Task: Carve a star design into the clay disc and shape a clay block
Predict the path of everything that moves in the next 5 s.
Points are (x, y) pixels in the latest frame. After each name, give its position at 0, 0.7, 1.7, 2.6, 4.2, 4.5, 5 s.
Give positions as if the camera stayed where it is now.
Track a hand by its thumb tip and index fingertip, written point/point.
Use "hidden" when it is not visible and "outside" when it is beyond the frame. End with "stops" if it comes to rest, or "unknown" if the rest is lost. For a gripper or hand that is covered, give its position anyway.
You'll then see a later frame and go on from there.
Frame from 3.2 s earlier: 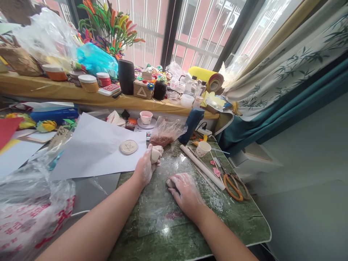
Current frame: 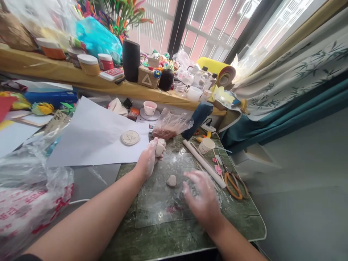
small pale clay block: (172, 181) (189, 173) (232, 142) (196, 159) hidden (176, 168) (182, 165)
right hand: (182, 184)/(179, 176) (196, 166)/(184, 169) (213, 155)/(219, 147) (193, 158)/(193, 155) unknown

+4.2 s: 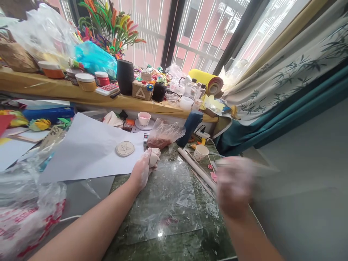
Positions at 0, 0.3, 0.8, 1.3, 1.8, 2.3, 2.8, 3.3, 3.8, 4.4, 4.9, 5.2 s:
small pale clay block: hidden (172, 177) (177, 173) (227, 168) (172, 178) (213, 153) (169, 183) (179, 191) (189, 183) (181, 190) (183, 186) (182, 183)

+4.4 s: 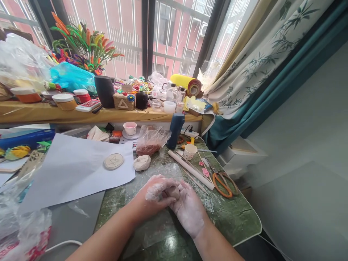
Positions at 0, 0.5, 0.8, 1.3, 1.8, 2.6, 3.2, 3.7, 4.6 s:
small pale clay block: (173, 192) (174, 189) (173, 185) (174, 182) (174, 191) (155, 190) (168, 182) (156, 192) hidden
tiny clay scrap: hidden hidden hidden (167, 181) (148, 161) (144, 160) stops
left hand: (174, 199)/(178, 186) (170, 190)/(173, 179) (168, 189)/(170, 179) (170, 188)/(169, 181) (153, 163)/(150, 163) (148, 161)/(147, 160) stops
right hand: (179, 179)/(173, 181) (182, 177)/(176, 178) (181, 182)/(175, 173) (179, 183)/(177, 174) (177, 186)/(173, 183) (157, 196)/(157, 182) (172, 178)/(166, 181) (168, 195)/(166, 178) unknown

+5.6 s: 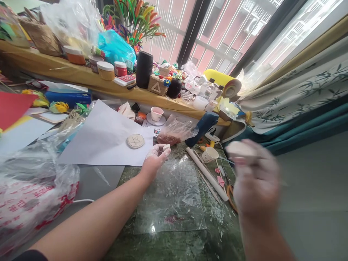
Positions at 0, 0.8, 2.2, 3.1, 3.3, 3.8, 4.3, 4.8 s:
small pale clay block: (241, 151) (176, 181) (173, 184) (205, 170) (201, 172) (175, 184) (173, 183) (172, 183)
right hand: (227, 163)/(233, 148) (174, 187)/(177, 174) (184, 188)/(188, 173) (208, 167)/(200, 163) (205, 168)/(200, 165) (182, 192)/(183, 177) (173, 190)/(173, 177) (173, 191)/(172, 177)

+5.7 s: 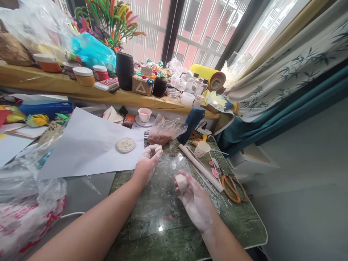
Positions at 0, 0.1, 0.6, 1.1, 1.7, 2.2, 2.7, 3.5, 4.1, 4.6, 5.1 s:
small pale clay block: (181, 183) (183, 184) (180, 191) (177, 187) (177, 182) (198, 160) (170, 182) (189, 178) (189, 163) (171, 184) (175, 183)
right hand: (185, 176)/(180, 173) (188, 174)/(178, 178) (183, 184)/(174, 188) (184, 183)/(180, 179) (174, 186)/(177, 175) (196, 166)/(205, 153) (180, 193)/(182, 180) (196, 171)/(183, 172) (193, 162)/(194, 156) (179, 190)/(182, 174) (174, 190)/(175, 177)

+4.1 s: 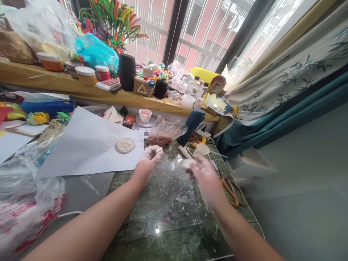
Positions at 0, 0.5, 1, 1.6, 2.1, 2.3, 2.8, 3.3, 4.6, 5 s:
small pale clay block: (188, 165) (169, 186) (174, 185) (188, 171) (185, 177) (167, 183) (173, 178) (184, 180) (182, 175) (239, 154)
right hand: (192, 163)/(193, 158) (178, 192)/(181, 176) (172, 192)/(174, 178) (191, 169)/(186, 168) (188, 185)/(191, 168) (173, 191)/(176, 175) (171, 186)/(174, 172) (189, 168)/(183, 170) (188, 171)/(179, 172) (226, 161)/(233, 148)

